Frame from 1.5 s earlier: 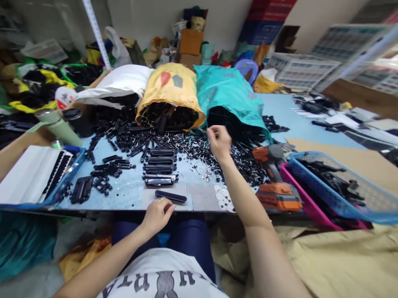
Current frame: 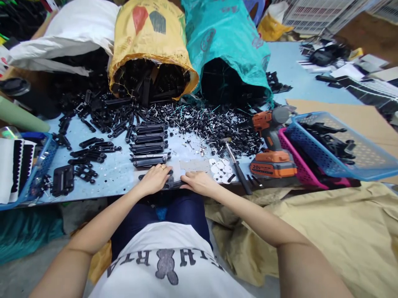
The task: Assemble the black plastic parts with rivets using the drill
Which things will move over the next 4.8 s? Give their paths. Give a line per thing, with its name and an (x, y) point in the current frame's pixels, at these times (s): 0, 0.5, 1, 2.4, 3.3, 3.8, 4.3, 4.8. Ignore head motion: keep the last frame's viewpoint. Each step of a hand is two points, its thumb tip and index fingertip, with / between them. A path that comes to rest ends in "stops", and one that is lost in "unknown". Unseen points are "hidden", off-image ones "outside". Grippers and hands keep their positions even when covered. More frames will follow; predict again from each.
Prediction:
black plastic base piece: (155, 176) (156, 178) (153, 179) (158, 179) (167, 174) (168, 174) (166, 174) (170, 173)
black plastic link arm: (178, 183) (177, 184) (172, 182) (181, 179) stops
left hand: (168, 176)/(172, 170) (177, 191)/(172, 172) (173, 187)/(167, 169) (182, 186)/(178, 167) (142, 171)/(146, 167) (151, 180)/(158, 173) (152, 178)/(157, 173) (170, 183)/(174, 173)
right hand: (182, 188)/(185, 181) (179, 188)/(185, 184) (178, 185)/(181, 180) (185, 182)/(189, 175) (188, 169)/(183, 169) (184, 169)/(183, 167) (181, 171)/(179, 170) (185, 184)/(180, 172)

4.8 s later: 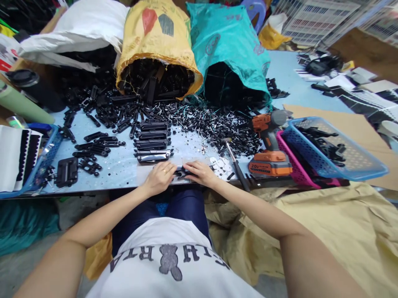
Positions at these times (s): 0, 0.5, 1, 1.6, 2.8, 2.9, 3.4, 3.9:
orange and grey cordless drill: (270, 142) (270, 142) (270, 142) (270, 142) (270, 142) (270, 142) (267, 143) (266, 134)
black plastic base piece: (173, 169) (173, 169) (170, 169) (170, 189) (179, 235) (178, 225) hidden hidden
black plastic link arm: (185, 174) (203, 170) (203, 170) (189, 196) hidden hidden hidden hidden
left hand: (173, 178)/(177, 169) (172, 161)/(177, 157) (177, 173)/(179, 163) (167, 191)/(158, 190) (160, 241)/(182, 216) (176, 241)/(183, 200) (170, 140)/(158, 131) (169, 138)/(161, 128)
right hand: (186, 180)/(182, 168) (174, 183)/(175, 174) (173, 180)/(178, 177) (198, 204)/(201, 193) unknown

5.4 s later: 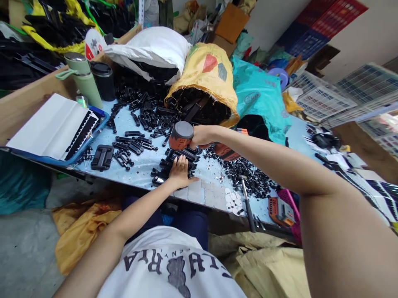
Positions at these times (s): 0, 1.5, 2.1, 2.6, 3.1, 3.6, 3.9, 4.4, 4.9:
orange and grey cordless drill: (204, 139) (219, 157) (240, 143) (235, 142) (233, 150) (230, 159) (231, 171) (227, 182) (268, 203)
left hand: (199, 178)/(188, 160) (193, 173)/(185, 157) (190, 156)/(188, 147) (190, 156)/(189, 147) (189, 156)/(189, 146) (193, 179)/(187, 162) (183, 192)/(185, 172) (183, 192)/(185, 176) (188, 189)/(187, 182)
right hand: (193, 151)/(193, 149) (200, 162)/(202, 159) (222, 147)/(226, 146) (218, 149)/(221, 148) (217, 158)/(218, 157) (216, 168)/(214, 165) (217, 178)/(218, 176) (212, 189)/(212, 186) (244, 194)/(243, 189)

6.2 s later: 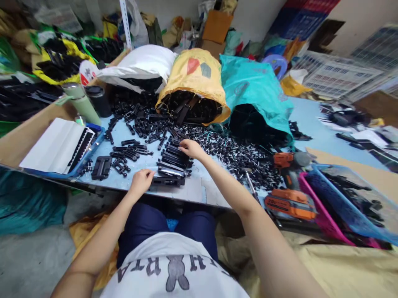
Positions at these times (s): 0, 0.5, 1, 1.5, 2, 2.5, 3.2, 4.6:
small hammer with black grip: (254, 190) (254, 190) (254, 190) (254, 190) (256, 192) (257, 193) (226, 191) (242, 184)
black plastic hinged assembly: (167, 180) (170, 180) (164, 185) (177, 188) (194, 206) (195, 185) (193, 187) (189, 170)
left hand: (155, 173)/(154, 176) (158, 170)/(157, 172) (161, 193)/(161, 190) (175, 192)/(173, 187) (183, 195)/(184, 199) (181, 187)/(186, 183) (181, 188)/(186, 181) (187, 183)/(186, 168)
right hand: (180, 148)/(180, 146) (186, 149)/(182, 144) (180, 154)/(179, 144) (228, 181)/(228, 180) (200, 178)/(198, 190) (257, 193)/(256, 191) (226, 196)/(223, 185) (194, 173)/(193, 181)

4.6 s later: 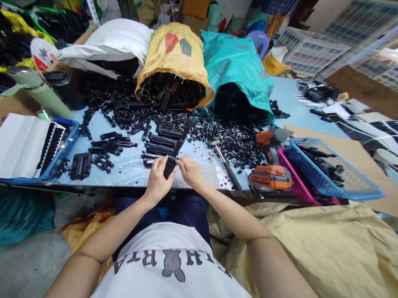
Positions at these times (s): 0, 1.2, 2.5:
black plastic hinged assembly: (173, 157) (169, 157) (167, 200)
left hand: (172, 171)/(170, 156) (169, 169)/(165, 154) (170, 205)/(164, 185)
right hand: (178, 160)/(178, 168) (175, 157)/(176, 164) (159, 171)/(149, 158)

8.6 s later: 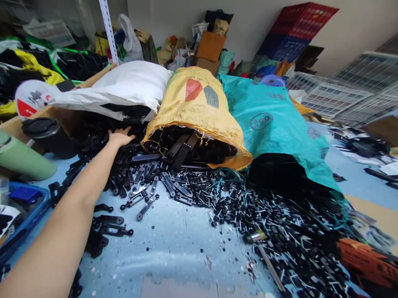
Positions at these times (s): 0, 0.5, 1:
yellow woven sack: (196, 118) (196, 117) (210, 118)
left hand: (137, 135)/(131, 128) (152, 139)/(142, 128) (190, 122)/(179, 127)

